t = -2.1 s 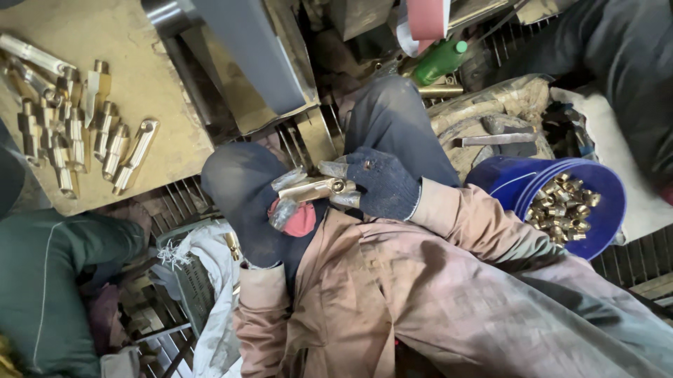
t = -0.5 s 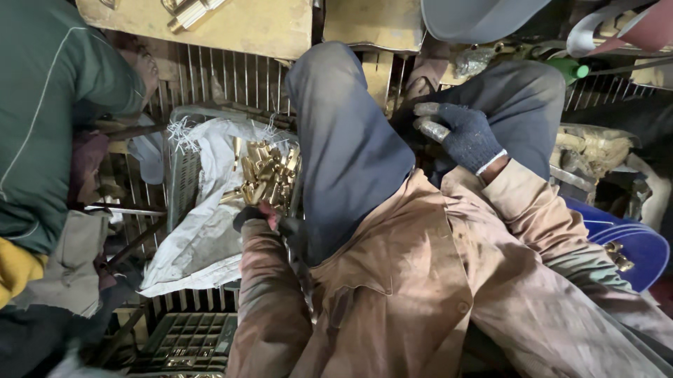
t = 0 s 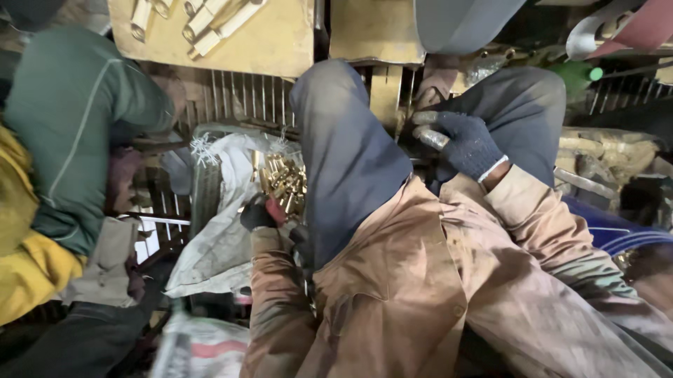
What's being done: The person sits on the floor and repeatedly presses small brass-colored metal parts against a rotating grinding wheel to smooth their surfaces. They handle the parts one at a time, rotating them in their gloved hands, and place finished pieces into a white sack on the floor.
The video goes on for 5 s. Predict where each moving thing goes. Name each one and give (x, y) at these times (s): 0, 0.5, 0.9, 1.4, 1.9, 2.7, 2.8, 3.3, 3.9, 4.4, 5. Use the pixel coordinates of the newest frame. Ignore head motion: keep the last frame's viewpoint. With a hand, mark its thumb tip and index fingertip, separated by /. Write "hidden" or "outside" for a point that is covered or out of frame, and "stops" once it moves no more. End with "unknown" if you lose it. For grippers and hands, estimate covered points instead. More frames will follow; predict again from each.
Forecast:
brass hexagonal fitting: (207, 15) (207, 15) (207, 15) outside outside (425, 129) (433, 135) (456, 129) (462, 118) (445, 67) (438, 60)
left hand: (265, 202)/(264, 193) (229, 96)/(218, 74) (214, 21)/(200, 8) outside outside (396, 132)/(395, 98) (398, 141)/(397, 108) (319, 131)/(301, 100) (381, 132)/(386, 115) (390, 76)/(385, 82) (390, 61)/(386, 62)
right hand: (422, 136)/(419, 121) (425, 134)/(420, 122) (424, 132)/(419, 119) (423, 134)/(416, 120) (423, 132)/(418, 118) (430, 154)/(425, 120) (436, 152)/(429, 121) (459, 137)/(448, 112) (471, 129)/(460, 103) (464, 65)/(458, 54) (463, 50)/(455, 51)

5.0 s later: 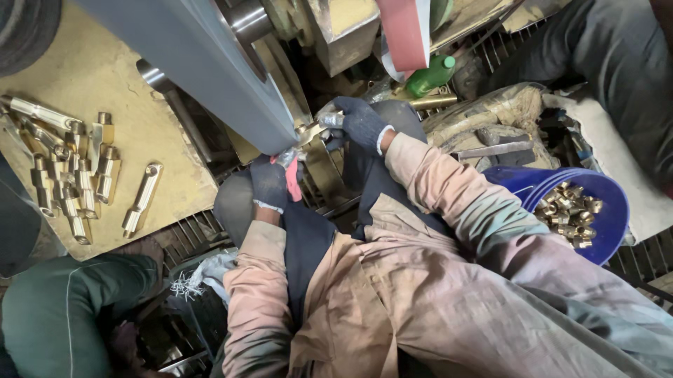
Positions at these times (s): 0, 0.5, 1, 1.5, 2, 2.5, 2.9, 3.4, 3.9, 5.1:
brass hexagonal fitting: (306, 135) (310, 140) (308, 140) (304, 145) (319, 186) (287, 154) (288, 151) (280, 157) (296, 169) (321, 196)
left hand: (286, 145)/(284, 146) (288, 162)/(283, 160) (288, 156)/(288, 142) (312, 172)/(307, 151) (292, 190)/(304, 184) (261, 164)/(269, 158) (257, 160)/(268, 153) (276, 166)/(264, 154) (273, 181)/(283, 170) (281, 214)/(275, 202)
right hand: (323, 116)/(320, 117) (334, 132)/(325, 122) (329, 131)/(324, 126) (312, 145)/(322, 139) (337, 197)/(328, 170) (308, 151)/(308, 139) (308, 133)/(302, 134) (299, 129)/(291, 134) (319, 145)/(311, 140) (349, 201)/(328, 178)

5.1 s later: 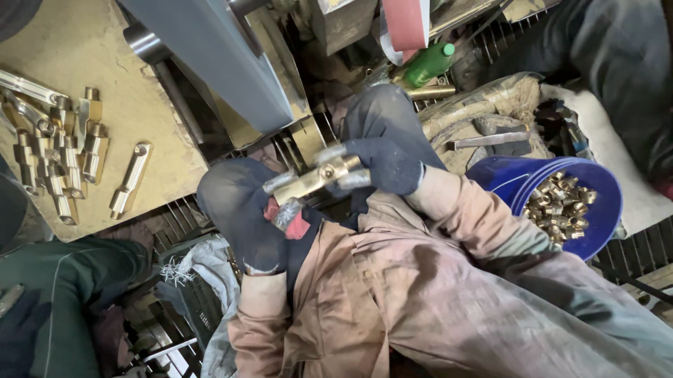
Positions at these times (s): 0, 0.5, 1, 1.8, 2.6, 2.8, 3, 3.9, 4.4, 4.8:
brass hexagonal fitting: (314, 180) (293, 128) (296, 126) (303, 145) (265, 143) (265, 144) (265, 144) (306, 179) (313, 183) (293, 131)
left hand: (273, 197)/(267, 185) (255, 144)/(263, 144) (278, 142)/(277, 134) (306, 177)/(299, 151) (250, 162)/(239, 156) (254, 160)/(246, 158) (258, 159)/(252, 158) (281, 202)/(279, 187) (281, 189)/(284, 184) (271, 152)/(272, 145)
right hand: (342, 184)/(321, 160) (311, 122)/(303, 113) (305, 126)/(299, 116) (310, 159)/(318, 138) (290, 131)/(283, 134) (287, 130)/(278, 132) (285, 128)/(273, 128) (342, 172)/(320, 153) (339, 186)/(321, 161) (311, 128)/(300, 116)

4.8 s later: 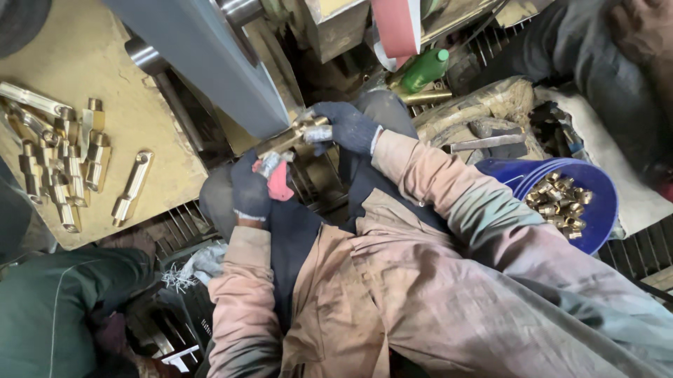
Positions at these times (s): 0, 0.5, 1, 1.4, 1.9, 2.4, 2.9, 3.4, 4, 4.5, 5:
brass hexagonal fitting: (291, 138) (288, 138) (300, 155) (315, 163) (309, 134) (298, 134) (302, 132) (309, 131) (310, 129) (302, 130) (332, 166)
left hand: (270, 158)/(271, 152) (271, 152)/(275, 150) (271, 174)/(277, 170) (284, 176)/(290, 173) (301, 156)/(297, 151) (285, 151)/(285, 149) (290, 149)/(291, 146) (300, 149)/(303, 146) (299, 146)/(304, 142) (288, 145)/(295, 141) (301, 176)/(310, 165)
right hand: (308, 134)/(298, 122) (303, 123)/(300, 119) (320, 158)/(310, 141) (335, 178)/(325, 148) (322, 141)/(319, 119) (304, 134)/(302, 118) (308, 130)/(305, 115) (320, 129)/(321, 116) (321, 126)/(321, 116) (309, 128)/(312, 123) (353, 183)/(344, 154)

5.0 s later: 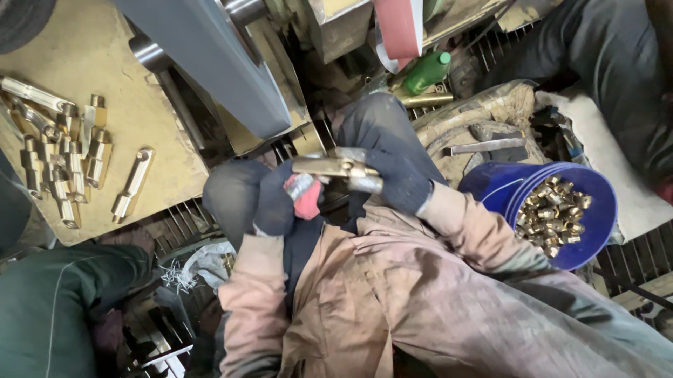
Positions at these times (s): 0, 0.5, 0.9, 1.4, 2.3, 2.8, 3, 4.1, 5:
brass hexagonal fitting: (332, 167) (340, 201) (333, 182) (306, 132) (299, 158) (298, 159) (298, 159) (186, 234) hidden
left hand: (301, 176)/(310, 165) (309, 211)/(313, 192) (290, 186)/(306, 177) (303, 159)/(297, 152) (281, 158)/(283, 146) (284, 151)/(285, 149) (282, 150)/(285, 146) (169, 250)/(157, 238) (204, 272)/(196, 264)
right hand: (353, 184)/(344, 154) (367, 215)/(352, 179) (356, 195)/(343, 161) (314, 133)/(309, 112) (311, 186)/(312, 166) (309, 180)/(306, 163) (308, 175)/(303, 166) (323, 188)/(312, 173) (328, 186)/(321, 172)

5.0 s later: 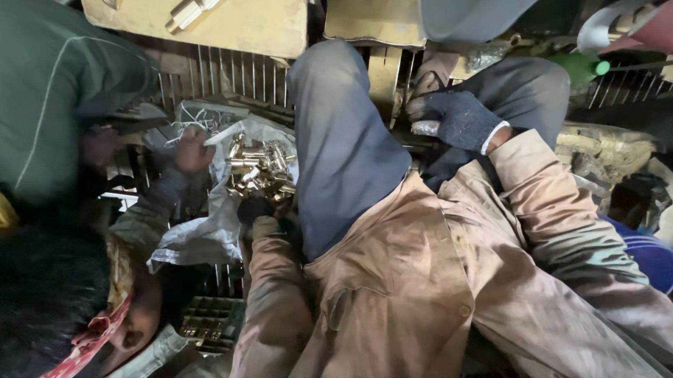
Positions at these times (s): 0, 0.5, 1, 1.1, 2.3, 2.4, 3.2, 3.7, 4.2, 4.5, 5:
left hand: (221, 140)/(216, 127) (263, 170)/(257, 172) (262, 173)/(263, 172) (251, 166)/(254, 161) (387, 93)/(391, 82) (385, 93)/(389, 80) (386, 92)/(391, 80) (388, 93)/(392, 81) (384, 92)/(389, 81) (356, 86)/(362, 77) (250, 117)/(246, 111)
right hand: (417, 130)/(416, 110) (416, 128)/(413, 110) (414, 124)/(413, 105) (415, 123)/(416, 104) (411, 105)/(410, 96) (410, 105)/(410, 96) (413, 105)/(410, 100) stops

